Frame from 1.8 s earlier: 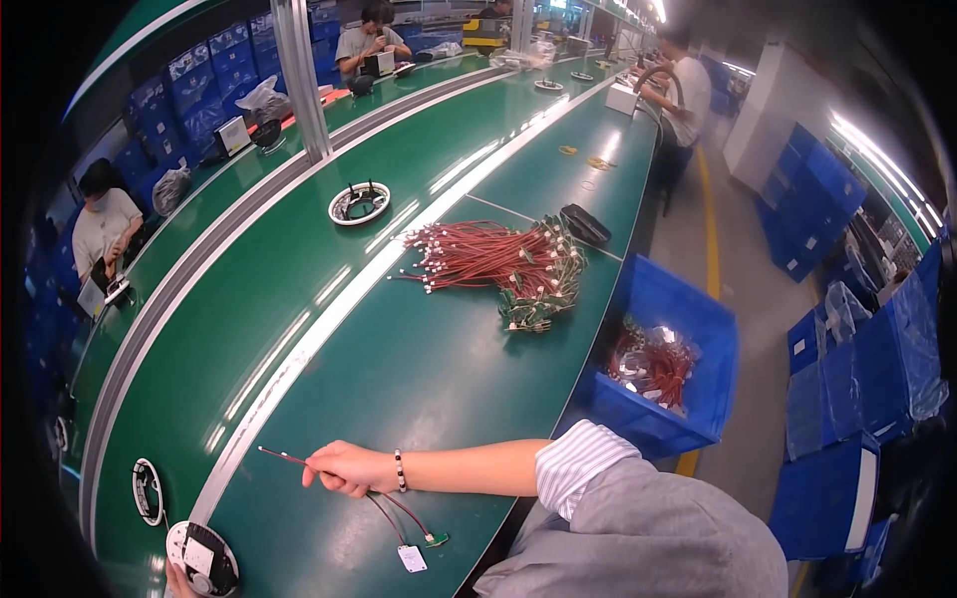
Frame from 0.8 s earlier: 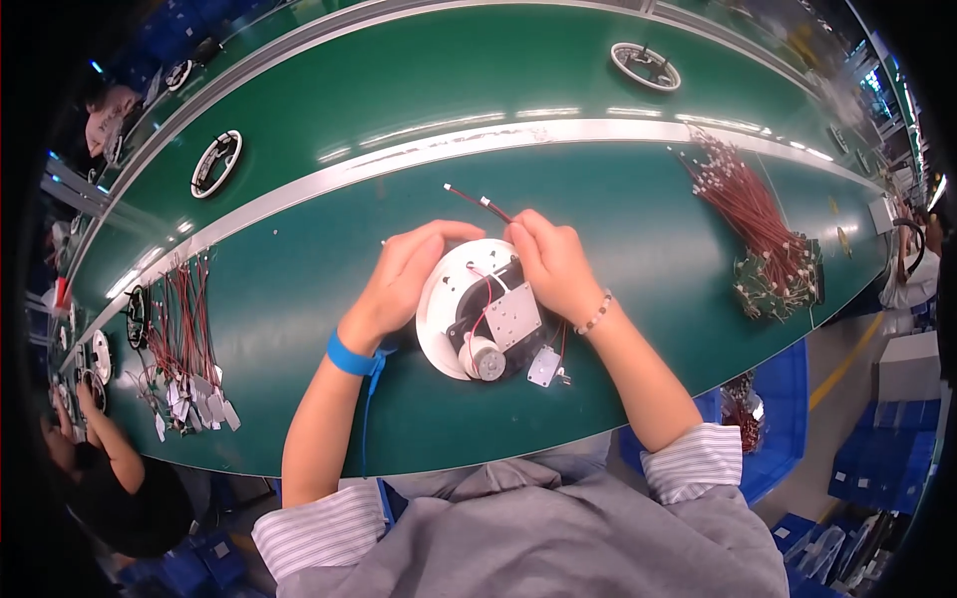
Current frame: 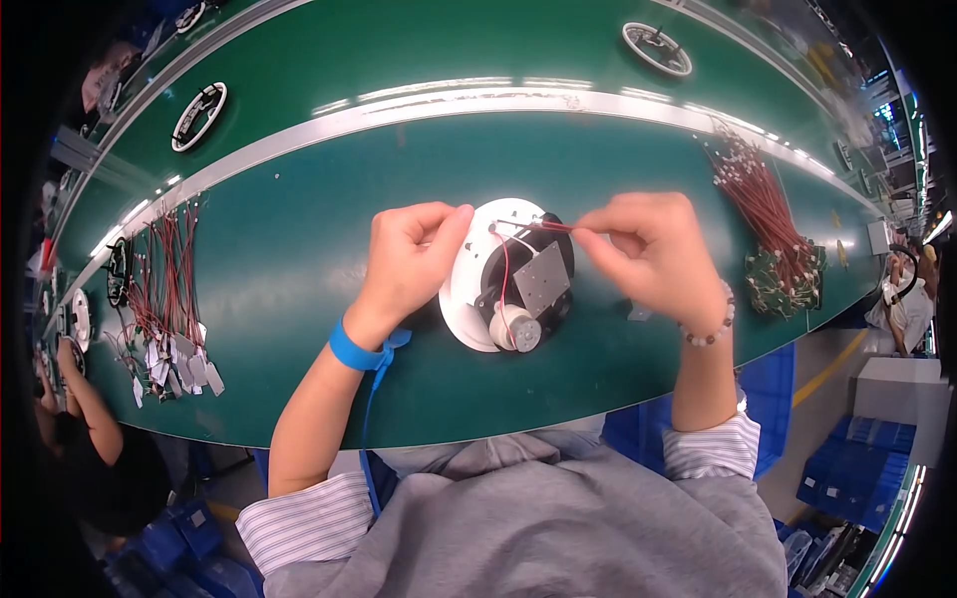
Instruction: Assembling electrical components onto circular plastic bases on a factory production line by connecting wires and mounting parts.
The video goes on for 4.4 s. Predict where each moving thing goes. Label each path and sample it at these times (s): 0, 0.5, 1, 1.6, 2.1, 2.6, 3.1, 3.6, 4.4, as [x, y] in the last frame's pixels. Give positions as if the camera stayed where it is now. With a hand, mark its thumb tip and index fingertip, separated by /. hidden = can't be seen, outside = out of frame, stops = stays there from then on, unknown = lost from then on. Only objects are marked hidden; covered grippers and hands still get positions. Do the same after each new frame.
white round base with motor: [504, 277] [503, 276] [502, 276] [501, 280] [491, 293] [499, 309] [533, 316] [528, 305] [542, 298]
red wire harness with white tag: [576, 230] [557, 229] [519, 229] [503, 221] [621, 215] [598, 177] [531, 266] [535, 268] [543, 264]
left hand: [467, 216]/[468, 229] [469, 216]/[469, 229] [469, 210]/[491, 216] [468, 211]/[491, 215] [470, 214]/[490, 222] [475, 223]/[491, 240] [496, 262]/[512, 248] [498, 261]/[515, 244] [461, 240]/[472, 241]
right hand: [591, 235]/[588, 229] [581, 237]/[581, 232] [543, 232]/[541, 230] [521, 213]/[526, 213] [530, 251]/[533, 245] [528, 253]/[526, 243] [550, 254]/[554, 248] [532, 250]/[533, 242] [511, 218]/[506, 218]

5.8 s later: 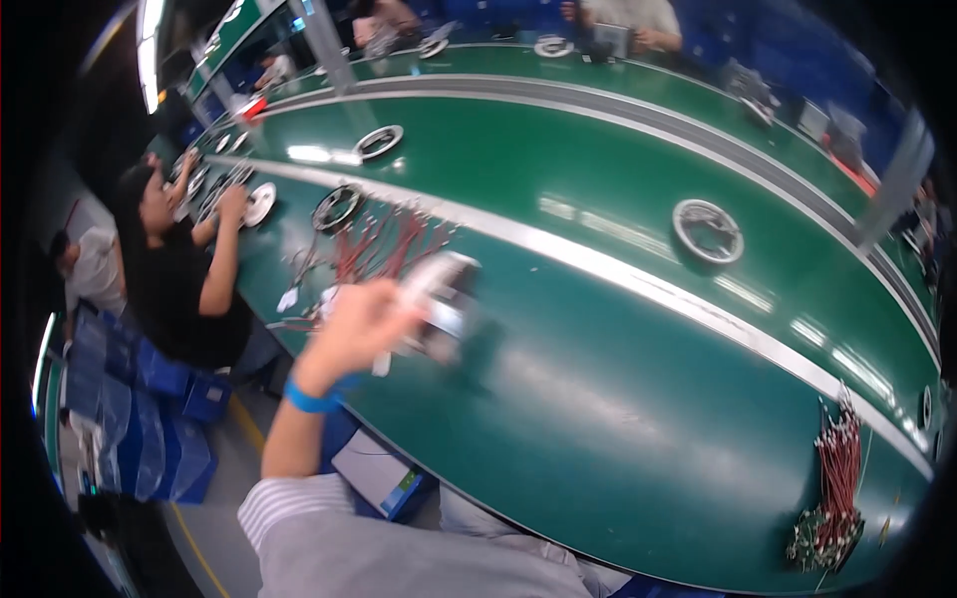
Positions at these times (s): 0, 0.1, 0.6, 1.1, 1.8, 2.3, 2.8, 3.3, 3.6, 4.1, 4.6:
white round base with motor: [438, 303] [359, 246] [311, 241] [260, 206] stops
red wire harness with white tag: [299, 321] [252, 312] [290, 288] [296, 285] [296, 285] [296, 285] [296, 285] [296, 285] [296, 285] hidden hidden
left hand: [422, 318]/[412, 315] [352, 263]/[336, 262] [329, 249]/[321, 248] [393, 316]/[391, 292] [432, 530]/[443, 528] [473, 536]/[482, 530] [451, 538]/[477, 540] [483, 518]/[504, 543] [494, 508]/[509, 536] [493, 526]/[498, 542] [506, 539]/[514, 540]
right hand: [639, 595]/outside [610, 588]/[613, 589] [578, 538]/[581, 538] [564, 501]/[567, 501] [553, 502]/[556, 502] [547, 521]/[550, 522] [552, 552]/[554, 551] [566, 585]/[564, 576] outside [579, 567]/[569, 564] [578, 548]/[575, 546]

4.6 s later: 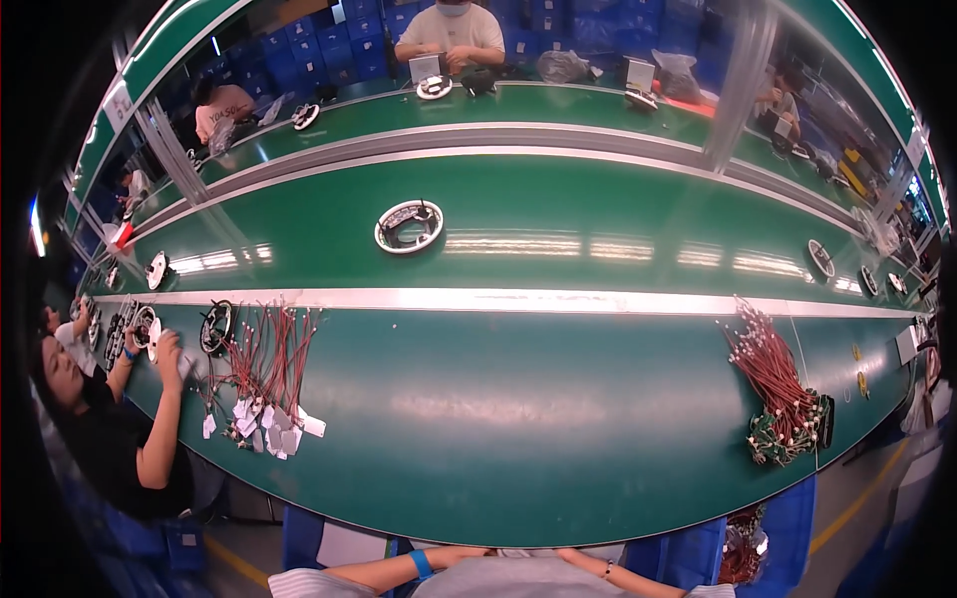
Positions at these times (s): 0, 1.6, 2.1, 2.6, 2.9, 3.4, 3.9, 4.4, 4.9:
black ring with LED circuit board: [217, 327] [217, 327] [217, 327] [217, 327] [217, 327] [217, 327] [351, 385] [385, 383] [594, 452]
single red wire with small board: hidden [451, 520] [451, 520] [451, 520] [375, 483] [234, 393] hidden hidden hidden
left hand: [491, 561]/[500, 558] [488, 536]/[496, 521] [452, 540]/[497, 533] [379, 490]/[404, 500] [392, 492]/[389, 477] [256, 394]/[254, 391] [385, 425]/[379, 401] [401, 429]/[404, 412] [563, 510]/[589, 505]
right hand: [561, 542]/[558, 541] [599, 565]/[601, 564] [588, 572]/[591, 566] [588, 572]/[569, 557] [571, 563]/[560, 546] [570, 543]/[560, 533] [574, 539]/[565, 532] [533, 525]/[523, 507] [604, 485]/[601, 452]

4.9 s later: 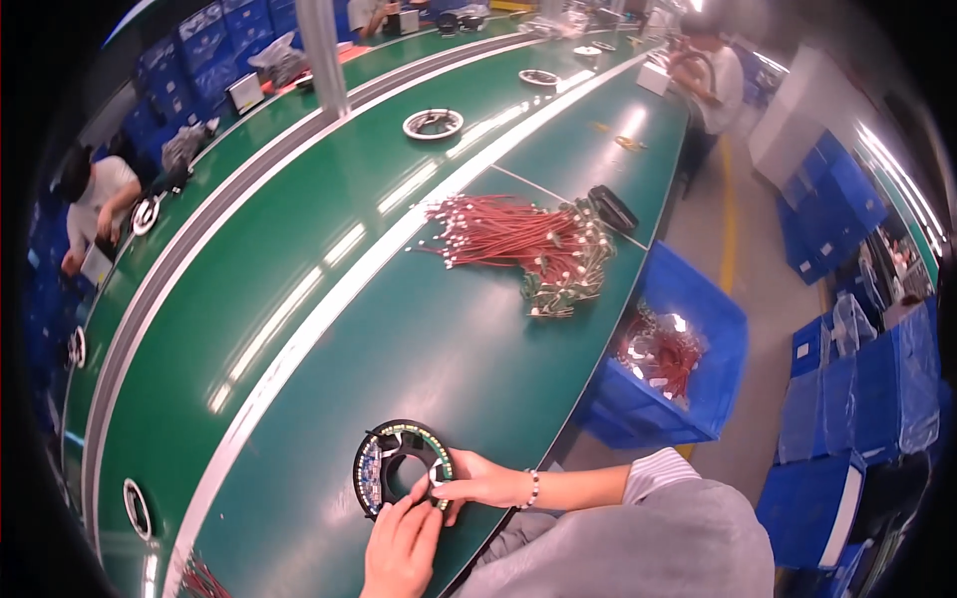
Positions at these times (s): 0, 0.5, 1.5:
black ring with LED circuit board: [404, 469] [630, 162] [620, 153]
left hand: [432, 535]/[441, 517] [478, 547]/[468, 523] [481, 550]/[470, 527]
right hand: [437, 487]/[414, 458] [651, 174]/[639, 170] [651, 170]/[642, 173]

